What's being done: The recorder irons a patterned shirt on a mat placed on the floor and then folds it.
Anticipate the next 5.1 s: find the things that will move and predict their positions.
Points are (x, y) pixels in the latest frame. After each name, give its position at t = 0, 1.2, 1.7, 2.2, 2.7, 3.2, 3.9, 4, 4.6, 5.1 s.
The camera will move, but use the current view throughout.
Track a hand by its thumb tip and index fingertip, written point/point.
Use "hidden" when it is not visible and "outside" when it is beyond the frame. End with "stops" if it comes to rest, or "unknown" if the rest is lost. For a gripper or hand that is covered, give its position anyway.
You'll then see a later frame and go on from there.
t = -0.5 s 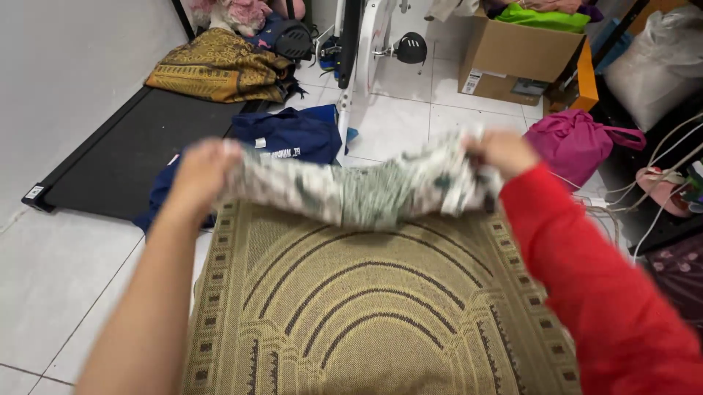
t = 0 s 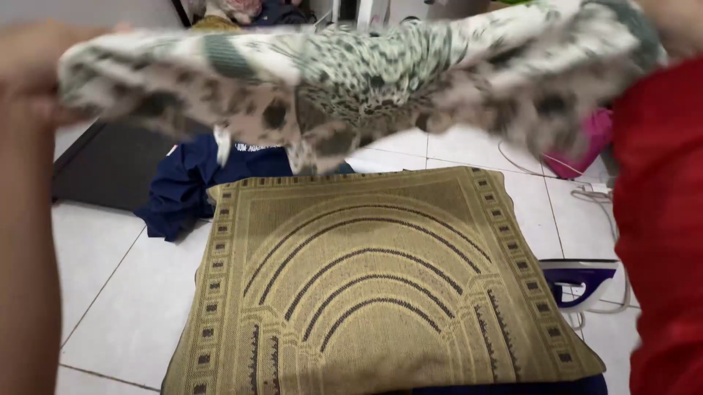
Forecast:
green and white patterned shirt: (351, 82) (311, 293) (315, 289) (315, 292) (321, 298) (308, 310) (298, 301) stops
purple and white iron: (577, 281) (577, 281) (577, 281) (584, 299) (566, 268) (367, 331) (326, 331) (314, 327) (321, 344) (321, 269)
left hand: (108, 37)/(136, 55) outside outside (449, 391)/(431, 383) (378, 372)/(369, 363) (273, 345)/(230, 326) (255, 335)/(246, 346) stops
right hand: outside (499, 284)/(507, 242) (605, 285)/(593, 259) (578, 309)/(583, 314) (579, 242)/(585, 239) (364, 318)/(384, 294) (324, 341)/(339, 320) (315, 310)/(338, 294) (324, 342)/(338, 317) (318, 263)/(343, 247)

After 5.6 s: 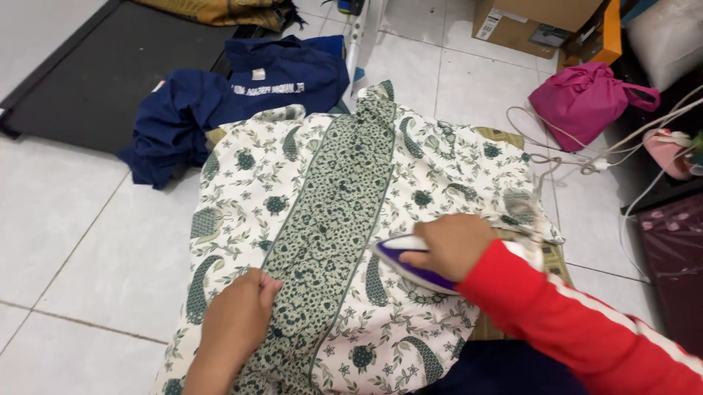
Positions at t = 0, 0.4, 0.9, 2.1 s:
purple and white iron: (437, 263) (495, 234) (406, 188) (550, 194)
left hand: (279, 282)/(266, 293) (273, 293)/(254, 304) (256, 305)/(238, 320) (191, 272)/(175, 257)
right hand: (402, 256)/(419, 245) (466, 217)/(489, 209) (373, 179)/(394, 170) (522, 164)/(555, 161)

